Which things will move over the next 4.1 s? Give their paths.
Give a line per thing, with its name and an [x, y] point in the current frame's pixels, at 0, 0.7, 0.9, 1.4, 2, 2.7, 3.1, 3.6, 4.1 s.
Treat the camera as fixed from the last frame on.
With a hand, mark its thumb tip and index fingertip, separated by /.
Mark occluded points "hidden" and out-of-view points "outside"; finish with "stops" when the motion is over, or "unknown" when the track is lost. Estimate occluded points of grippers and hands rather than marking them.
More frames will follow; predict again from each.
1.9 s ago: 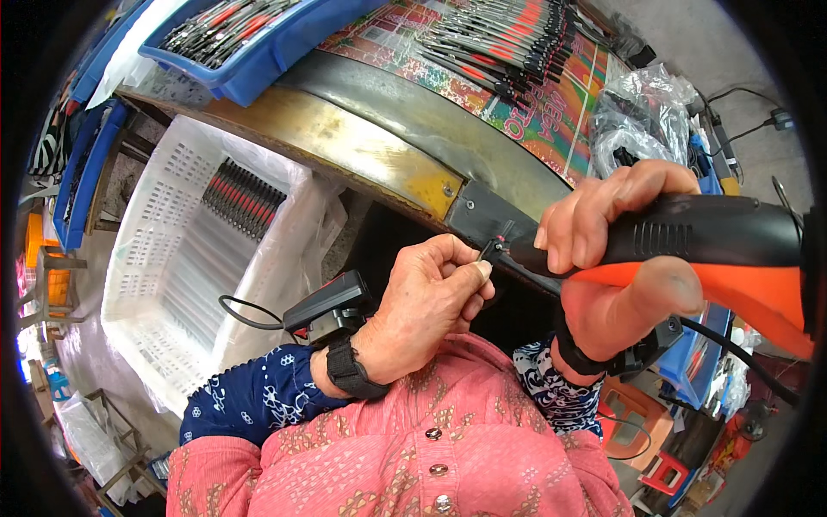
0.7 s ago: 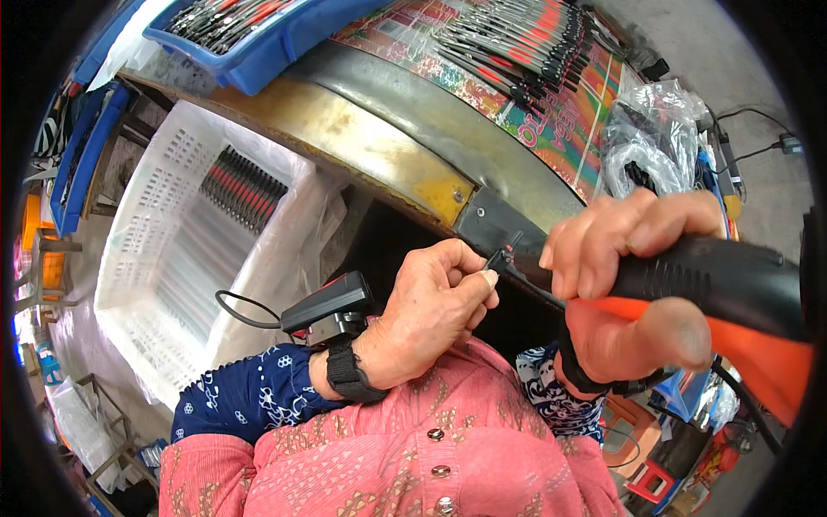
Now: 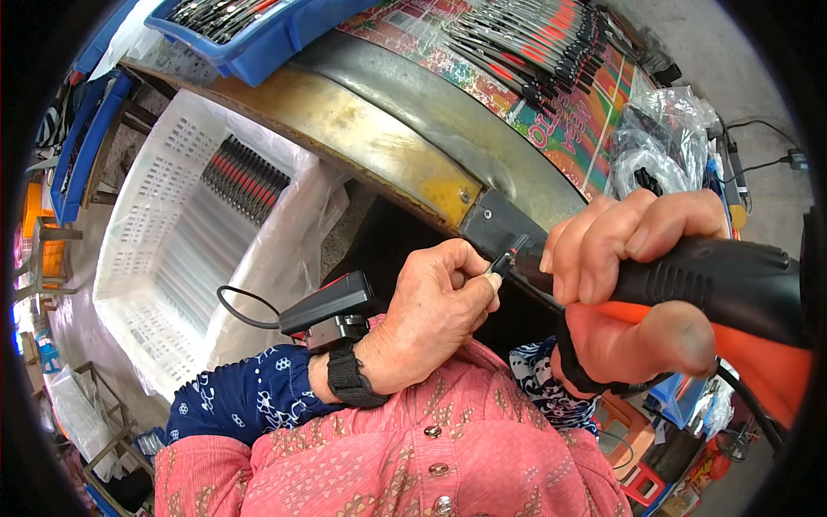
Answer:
orange and black electric screwdriver: [695, 297] [701, 372] [720, 382] [718, 363] [709, 350] [711, 351] [707, 351] [708, 348] [707, 344]
grey and red drawing compass: [502, 276] [505, 284] [504, 261] [427, 45] [465, 37] stops
right hand: [707, 400]/[645, 217] [653, 411]/[646, 252] [707, 425]/[688, 284] [657, 373]/[690, 300] [654, 359]/[683, 296] [686, 363]/[677, 295] [663, 357]/[680, 298] [659, 355]/[679, 295] [658, 351]/[678, 292]

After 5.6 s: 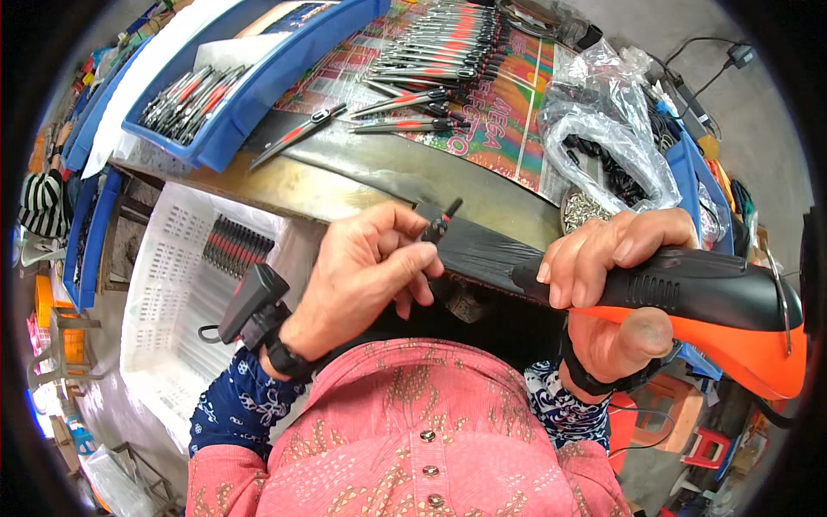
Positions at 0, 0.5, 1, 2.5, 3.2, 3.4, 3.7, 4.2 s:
orange and black electric screwdriver: [672, 297] [643, 298] [620, 267] [582, 242] [578, 255] [584, 261] [574, 254] [552, 223]
grey and red drawing compass: [432, 235] [437, 283] [448, 271] stops
left hand: [430, 245]/[429, 236] [443, 278]/[446, 276] [449, 279]/[449, 281] [452, 283]/[446, 287] stops
right hand: [583, 360]/[633, 244] [649, 412]/[595, 241] [646, 381]/[573, 222] [598, 379]/[545, 214] [578, 380]/[537, 211] [574, 388]/[542, 216] [566, 386]/[540, 214] [539, 362]/[517, 198]

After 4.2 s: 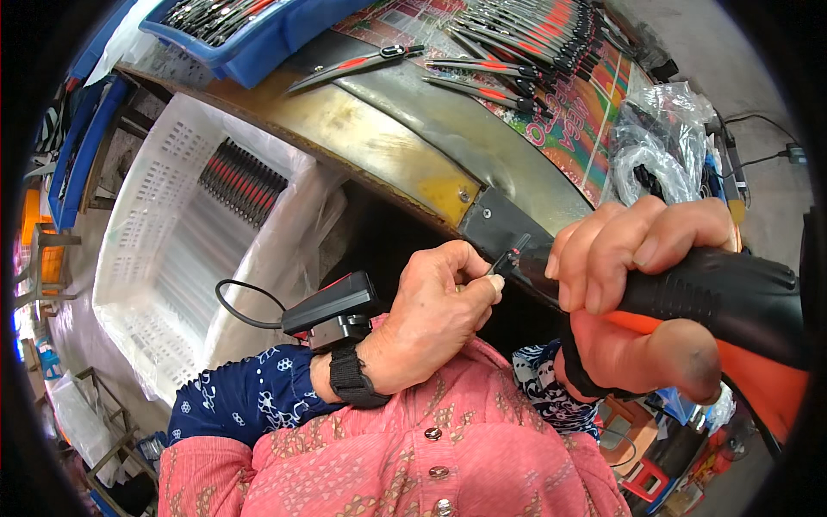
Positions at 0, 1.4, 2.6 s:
orange and black electric screwdriver: [691, 304] [721, 377] [731, 339]
grey and red drawing compass: [499, 265] [407, 128] [368, 73]
grey and red drawing compass: [487, 93] [487, 93] [531, 101]
left hand: [500, 279]/[491, 286] [410, 142]/[408, 117] [508, 107]/[513, 93]
right hand: [642, 424]/[657, 254] [680, 419]/[697, 299] [716, 349]/[691, 271]

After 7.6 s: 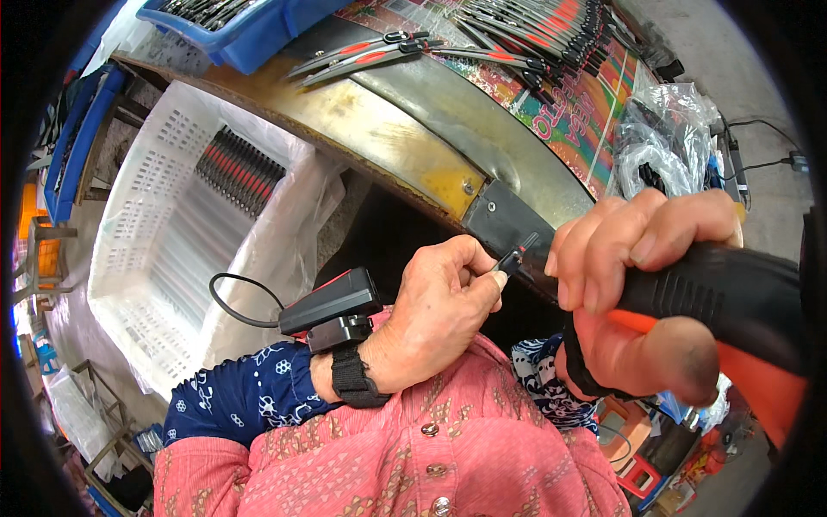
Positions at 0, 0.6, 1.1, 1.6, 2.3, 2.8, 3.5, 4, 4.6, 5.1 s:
orange and black electric screwdriver: hidden hidden [709, 309] [713, 358] [724, 363] [721, 342] [716, 318] [719, 337] [711, 371] [702, 352]
grey and red drawing compass: [507, 264] [506, 264] [506, 262] [508, 265] [482, 209] [413, 63] [373, 74] stops
grey and red drawing compass: [495, 57] [495, 57] [495, 57] [495, 57] [495, 57] [495, 57] [516, 63] [556, 115] [504, 260] [500, 261]
left hand: [499, 276]/[494, 285] [495, 277]/[496, 284] [503, 271]/[496, 280] [507, 272]/[498, 278] [469, 226]/[471, 191] [395, 77]/[405, 55] [497, 66]/[506, 56] [550, 131]/[564, 100] [499, 273]/[493, 279] [498, 270]/[493, 279]

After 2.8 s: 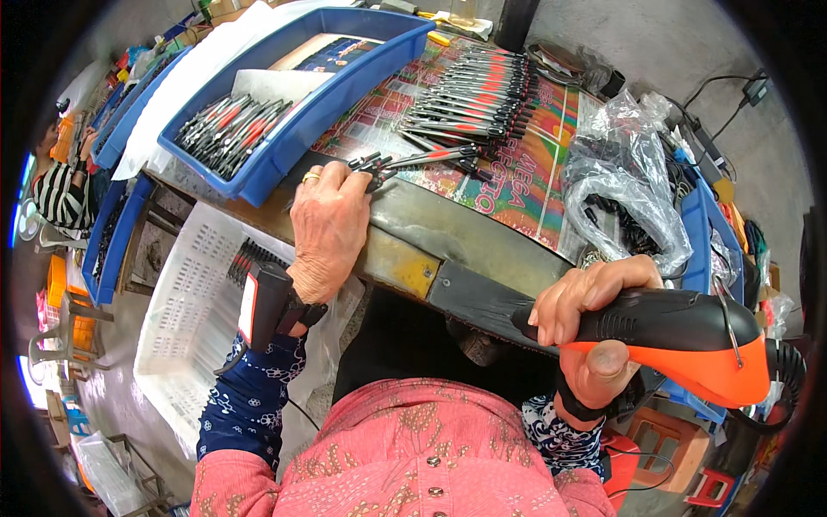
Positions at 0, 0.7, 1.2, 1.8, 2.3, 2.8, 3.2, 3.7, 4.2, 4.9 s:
orange and black electric screwdriver: [653, 331] [651, 311] [654, 327] [628, 361] [610, 347] [587, 352] [573, 343] [580, 333] [561, 345] [533, 317]
grey and red drawing compass: [371, 182] [345, 196] stops
grey and red drawing compass: [437, 156] [456, 152] [473, 195] [467, 322] stops
left hand: [361, 195]/[364, 177] [442, 160]/[446, 149] [474, 209]/[477, 179] [465, 333]/[464, 339] stops
right hand: [556, 371]/[602, 287] [566, 350]/[606, 275] [641, 357]/[643, 261] [650, 448]/[609, 314] [644, 433]/[587, 301] [610, 457]/[571, 314] [611, 461]/[559, 304] [622, 441]/[552, 288] [606, 471]/[548, 288] [572, 463]/[519, 278]

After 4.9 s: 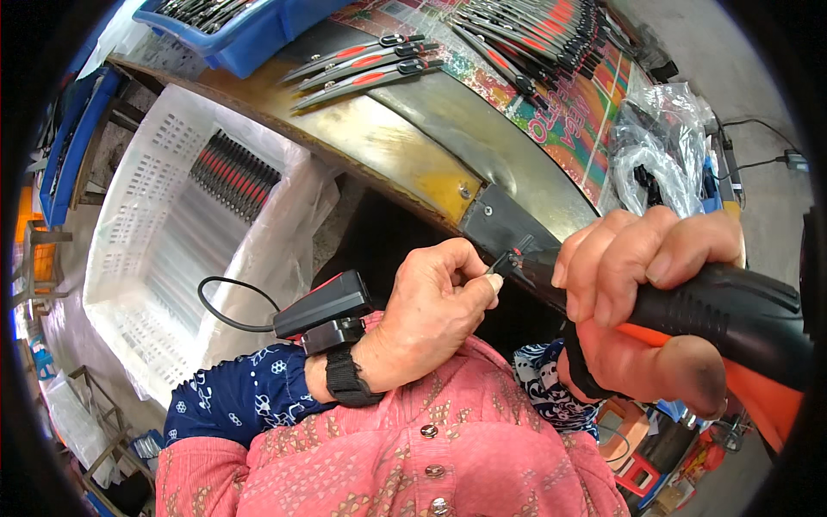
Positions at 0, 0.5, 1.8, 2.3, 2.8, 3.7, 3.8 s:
orange and black electric screwdriver: [695, 318] [686, 300] [720, 374] [716, 351] [717, 338] [712, 384] [710, 385]
grey and red drawing compass: [499, 265] [498, 266] [434, 73] [451, 59] [435, 64] [405, 75] [405, 75]
grey and red drawing compass: [499, 61] [499, 61] [499, 61] [499, 61] [515, 87] [514, 244] [507, 250]
left hand: [497, 278]/[488, 288] [496, 280]/[483, 288] [407, 96]/[413, 71] [413, 65]/[430, 55] [500, 78]/[518, 73] [514, 252]/[511, 230] [507, 261]/[505, 237]
right hand: [698, 480]/[680, 262] [699, 463]/[673, 254] [671, 427]/[704, 308] [645, 401]/[698, 300] [656, 381]/[695, 289] [690, 466]/[708, 336] [689, 469]/[706, 337]

